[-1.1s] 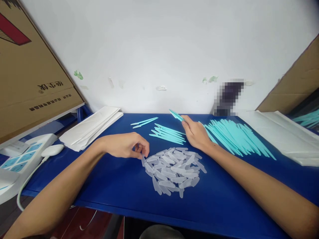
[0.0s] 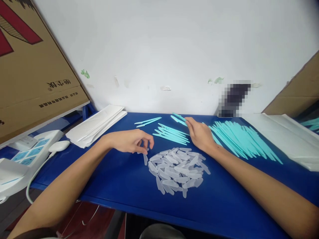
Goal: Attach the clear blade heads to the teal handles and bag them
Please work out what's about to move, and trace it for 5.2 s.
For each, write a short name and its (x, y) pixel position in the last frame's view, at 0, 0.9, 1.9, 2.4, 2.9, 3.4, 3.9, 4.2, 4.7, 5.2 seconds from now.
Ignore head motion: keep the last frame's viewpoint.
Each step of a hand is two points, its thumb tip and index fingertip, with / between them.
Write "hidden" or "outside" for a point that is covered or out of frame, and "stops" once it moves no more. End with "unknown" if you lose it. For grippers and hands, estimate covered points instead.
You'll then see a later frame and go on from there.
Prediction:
small bunch of teal handles: (181, 120) (180, 118) (169, 128) (168, 128) (169, 123) (149, 122) (156, 122) hidden hidden hidden
small bunch of teal handles: hidden hidden hidden hidden hidden (174, 130) (175, 130) (174, 129) (177, 126) (180, 125)
clear plastic blade head: (146, 159) (148, 154) (153, 126) (157, 128) (156, 122) hidden hidden hidden hidden hidden
left hand: (149, 153)/(149, 151) (147, 154)/(144, 153) (156, 128)/(157, 125) (159, 131)/(162, 127) (155, 124)/(159, 123) (143, 123)/(144, 121) (149, 126)/(152, 126) (162, 149)/(162, 150) (156, 148)/(151, 148) (153, 153)/(152, 150)
right hand: (187, 123)/(183, 120) (187, 123)/(181, 117) (178, 131)/(173, 126) (176, 132)/(171, 127) (179, 127)/(174, 119) (181, 131)/(179, 134) (183, 131)/(181, 133) (185, 129)/(185, 131) (185, 130)/(187, 133) (186, 130)/(188, 131)

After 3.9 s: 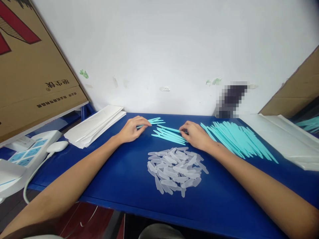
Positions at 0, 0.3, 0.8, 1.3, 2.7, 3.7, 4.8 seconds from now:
small bunch of teal handles: (173, 130) (173, 130) (176, 126) (179, 125) (180, 124) (183, 124) (178, 122)
clear plastic blade head: hidden hidden (147, 148) (147, 145) (152, 133) (150, 132) hidden
left hand: (147, 126)/(151, 127) (160, 149)/(160, 150) (155, 148)/(150, 148) (152, 153)/(151, 151) (152, 133)/(158, 128) (151, 132)/(155, 127) (147, 152)/(149, 147)
right hand: (182, 131)/(180, 133) (184, 130)/(183, 131) (183, 130)/(186, 133) (184, 130)/(187, 131) (185, 128)/(186, 120) (196, 129)/(193, 131) (185, 125)/(183, 123)

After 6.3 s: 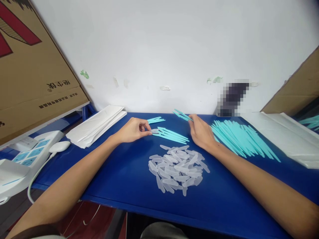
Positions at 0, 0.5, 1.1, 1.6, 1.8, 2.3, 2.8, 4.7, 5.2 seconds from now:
small bunch of teal handles: (184, 116) (182, 117) (170, 123) (165, 128) (165, 129) (165, 130) (163, 128) hidden hidden
small bunch of teal handles: hidden hidden hidden hidden hidden hidden hidden (173, 132) (178, 125)
left hand: (152, 134)/(150, 133) (153, 133)/(150, 132) (152, 129)/(153, 128) (153, 129)/(154, 128) (153, 129)/(155, 128) (158, 131)/(158, 129) (157, 128)/(157, 126) unknown
right hand: (190, 121)/(187, 119) (188, 122)/(183, 116) (183, 127)/(174, 121) (180, 132)/(169, 126) (180, 132)/(168, 126) (178, 132)/(167, 127) (173, 132)/(166, 125) (185, 133)/(185, 136) (188, 129)/(186, 130)

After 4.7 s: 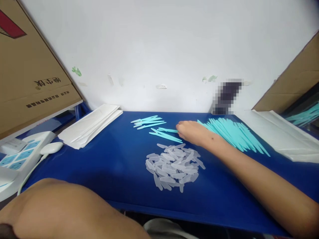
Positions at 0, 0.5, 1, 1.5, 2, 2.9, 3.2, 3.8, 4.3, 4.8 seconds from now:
small bunch of teal handles: (170, 131) (175, 124) (177, 119) (174, 125) (174, 127) (174, 127) (174, 127) (170, 135) stops
clear plastic blade head: (161, 146) (161, 146) (161, 146) (161, 146) (161, 146) (163, 146) (161, 144) (159, 140) (158, 140) (158, 136)
right hand: (181, 132)/(182, 135) (185, 127)/(183, 128) (185, 124)/(180, 121) (181, 127)/(181, 128) (181, 126)/(182, 129) (180, 128)/(178, 128) (181, 129)/(177, 127) (177, 134)/(174, 134) (176, 135)/(172, 134) (176, 135)/(171, 132)

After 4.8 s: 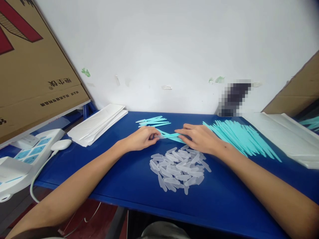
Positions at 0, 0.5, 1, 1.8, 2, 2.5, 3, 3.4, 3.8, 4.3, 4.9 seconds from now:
small bunch of teal handles: (171, 135) (168, 133) (159, 117) hidden hidden hidden hidden hidden hidden hidden hidden
small bunch of teal handles: (172, 137) (172, 137) (172, 137) (175, 125) (178, 122) (178, 120) (179, 122) (186, 119) (185, 120) (181, 122) (175, 133)
clear plastic blade head: hidden hidden hidden (172, 150) (172, 150) (172, 150) (175, 148) (175, 141) (173, 145) (169, 139) (163, 136)
left hand: (160, 139)/(161, 139) (162, 134)/(163, 134) (149, 119)/(149, 119) (159, 138)/(160, 137) (165, 144)/(165, 146) (168, 151)/(176, 149) (176, 153)/(188, 146) (170, 147)/(179, 145) (173, 152)/(175, 150) (167, 142)/(167, 141) (163, 138)/(161, 138)
right hand: (180, 136)/(175, 132) (176, 134)/(173, 135) (177, 131)/(176, 121) (186, 128)/(183, 128) (188, 127)/(180, 122) (186, 125)/(180, 120) (185, 125)/(182, 124) (189, 122)/(187, 123) (189, 124)/(187, 125) (186, 126)/(184, 126) (183, 133)/(180, 134)

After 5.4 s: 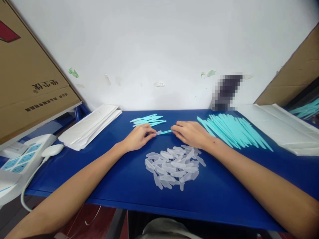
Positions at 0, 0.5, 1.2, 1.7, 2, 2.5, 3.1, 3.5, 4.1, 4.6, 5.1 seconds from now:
white padded bag: (89, 125) (89, 125) (89, 125) (89, 125) (89, 125) (89, 125) (89, 125) (89, 125) (89, 124) (85, 115) (45, 81)
bundle of capped teal handles: (149, 120) (149, 120) (149, 120) (149, 120) (149, 120) (150, 125) (151, 128) (147, 131) (158, 116) (180, 108) (177, 110)
small bunch of teal handles: (166, 132) (167, 132) (163, 134) (164, 129) (153, 125) hidden hidden hidden hidden hidden hidden
clear plastic blade head: (158, 133) (156, 133) (155, 135) (151, 132) hidden hidden hidden hidden hidden hidden hidden
left hand: (156, 134)/(158, 134) (155, 134)/(153, 134) (159, 135)/(155, 137) (153, 133)/(151, 132) (144, 132)/(141, 128) (152, 134)/(150, 120) (155, 133)/(153, 127) (123, 108)/(123, 115) (108, 118)/(95, 111) (105, 111)/(87, 99) (92, 88)/(103, 90)
right hand: (174, 131)/(174, 131) (176, 130)/(175, 132) (171, 133)/(170, 134) (174, 127)/(174, 124) (182, 122)/(182, 123) (178, 127)/(177, 126) (161, 132)/(154, 124) (159, 131)/(156, 131) (165, 121)/(164, 118) (171, 110)/(177, 121) (171, 115)/(179, 122)

